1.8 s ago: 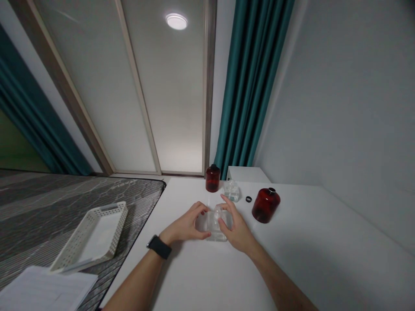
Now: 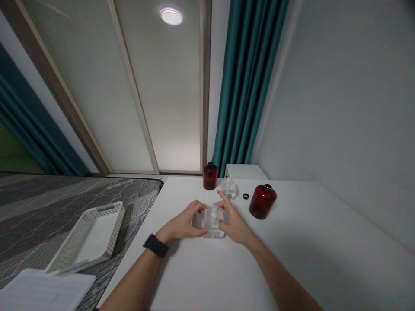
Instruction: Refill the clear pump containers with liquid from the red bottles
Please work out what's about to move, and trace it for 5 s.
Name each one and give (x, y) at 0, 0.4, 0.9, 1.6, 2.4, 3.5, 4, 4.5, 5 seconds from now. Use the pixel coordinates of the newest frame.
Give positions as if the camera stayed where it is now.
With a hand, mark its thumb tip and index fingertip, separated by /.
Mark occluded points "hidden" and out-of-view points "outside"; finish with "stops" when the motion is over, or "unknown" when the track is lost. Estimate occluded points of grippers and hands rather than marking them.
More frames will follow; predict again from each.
clear square pump container: (212, 221) (212, 221) (212, 221) (212, 221) (212, 220) (213, 218) (214, 216) (218, 212) (219, 211)
left hand: (205, 233)/(209, 214) (205, 232)/(208, 214) (205, 233)/(208, 214) (205, 232)/(209, 214) (206, 231)/(209, 213) (213, 231)/(205, 216) (215, 225)/(206, 216) (210, 217)/(208, 212) (211, 218)/(213, 205)
right hand: (220, 224)/(218, 191) (220, 223)/(216, 192) (219, 223)/(216, 193) (218, 223)/(215, 194) (214, 218)/(213, 195) (215, 215)/(215, 193) (218, 212)/(218, 193) (223, 207)/(223, 193) (255, 211)/(252, 202)

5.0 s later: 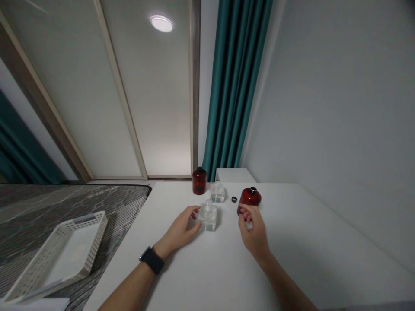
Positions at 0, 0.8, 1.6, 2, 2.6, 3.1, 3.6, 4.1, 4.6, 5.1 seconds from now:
clear square pump container: (207, 216) (209, 215) (202, 209) (203, 198) stops
red bottle with white label: (250, 200) (245, 205) (219, 217) (214, 212) (208, 223) (209, 222) (210, 220) (209, 222) (207, 221) (205, 219)
small black bottle cap: (234, 199) (234, 199) (234, 199) (234, 199) (234, 199) (234, 199) (236, 199) (226, 200) (225, 200) (217, 205)
left hand: (199, 224)/(202, 210) (198, 220)/(197, 220) (194, 214)/(200, 214) (200, 220)/(201, 207) (204, 227)/(203, 204) (203, 225)/(203, 204) (204, 226)/(205, 205) (204, 228)/(204, 204) (208, 234)/(202, 204) (205, 233)/(203, 202)
right hand: (242, 214)/(239, 205) (240, 208)/(260, 195) (217, 225)/(229, 198) (212, 221)/(222, 194) (221, 230)/(216, 210) (235, 198)/(235, 194) (235, 200)/(234, 198) (227, 196)/(226, 198) (228, 195)/(228, 201) (221, 205)/(220, 206)

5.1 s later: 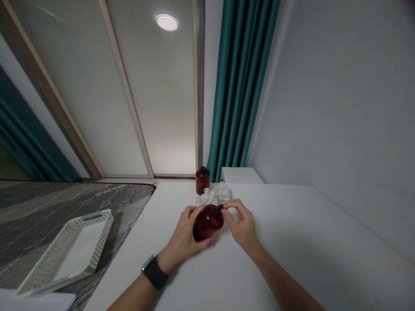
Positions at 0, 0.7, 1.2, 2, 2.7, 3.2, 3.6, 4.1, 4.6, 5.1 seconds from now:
red bottle with white label: (207, 223) (201, 222) (198, 223) (195, 228) (201, 229) (204, 231) (201, 228) stops
small black bottle cap: (220, 209) (214, 213) (212, 216) (208, 219) (213, 222) (216, 226) (212, 221) (210, 222) (211, 223) (210, 220)
left hand: (207, 237)/(205, 204) (203, 235)/(199, 206) (198, 229)/(203, 209) (196, 242)/(203, 212) (202, 240)/(208, 215) (204, 242)/(211, 217) (203, 239)/(207, 212) (201, 237)/(206, 212) stops
right hand: (224, 208)/(224, 209) (219, 217)/(216, 216) (214, 219)/(209, 212) (209, 222)/(205, 216) (213, 226)/(209, 213) (214, 226)/(214, 205) (213, 226)/(207, 217) (212, 227)/(205, 218) (211, 227)/(203, 219) (210, 224)/(205, 217)

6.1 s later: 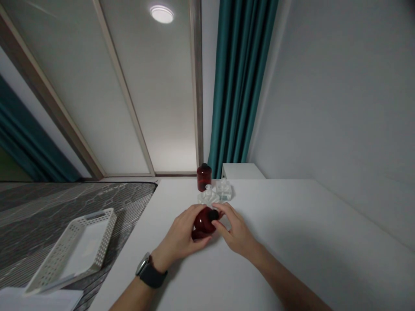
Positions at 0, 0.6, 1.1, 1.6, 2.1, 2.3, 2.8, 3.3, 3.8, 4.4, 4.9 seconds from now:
red bottle with white label: (204, 224) (203, 223) (206, 233) (201, 225) (178, 210) (174, 202) (171, 188) (174, 182) stops
small black bottle cap: (214, 215) (206, 208) (207, 210) (202, 209) (177, 193) (171, 187) (170, 175) (173, 169) stops
red bottle with white label: (204, 177) (204, 177) (204, 177) (204, 177) (204, 177) (204, 177) (204, 177) (204, 177) (204, 177) (203, 180) (193, 182)
left hand: (208, 235)/(208, 208) (206, 232)/(202, 200) (199, 221)/(205, 210) (205, 224)/(202, 206) (181, 203)/(178, 193) (174, 195)/(171, 187) (172, 181)/(168, 176) (175, 176)/(171, 171) stops
right hand: (215, 220)/(210, 208) (216, 223)/(209, 207) (215, 223)/(210, 207) (217, 219)/(210, 210) (216, 220)/(208, 214) (215, 222)/(206, 216) (212, 226)/(203, 220) (213, 220)/(202, 212) (214, 185)/(208, 182) (199, 167)/(203, 167) (196, 171)/(188, 172)

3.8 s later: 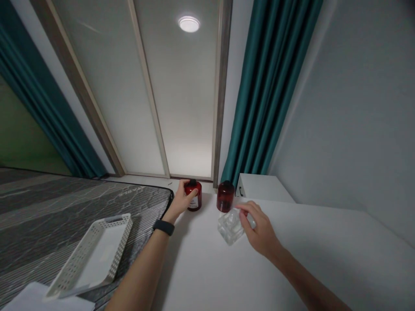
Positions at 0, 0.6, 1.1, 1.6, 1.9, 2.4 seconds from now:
red bottle with white label: (193, 195) (193, 195) (193, 195) (194, 196) (192, 195) (185, 192)
small black bottle cap: (193, 182) (193, 182) (193, 182) (193, 182) (192, 182) (184, 179)
red bottle with white label: (225, 196) (224, 198) (214, 200) (213, 200) (209, 197) (201, 194)
left hand: (196, 189)/(191, 183) (196, 190)/(192, 184) (196, 190)/(192, 184) (196, 190)/(193, 184) (195, 190)/(191, 183) (187, 186)/(185, 180)
right hand: (242, 213)/(234, 209) (221, 184)/(224, 183) (218, 189)/(209, 189) (212, 195)/(210, 189) (207, 192)/(205, 187) (199, 189)/(197, 182)

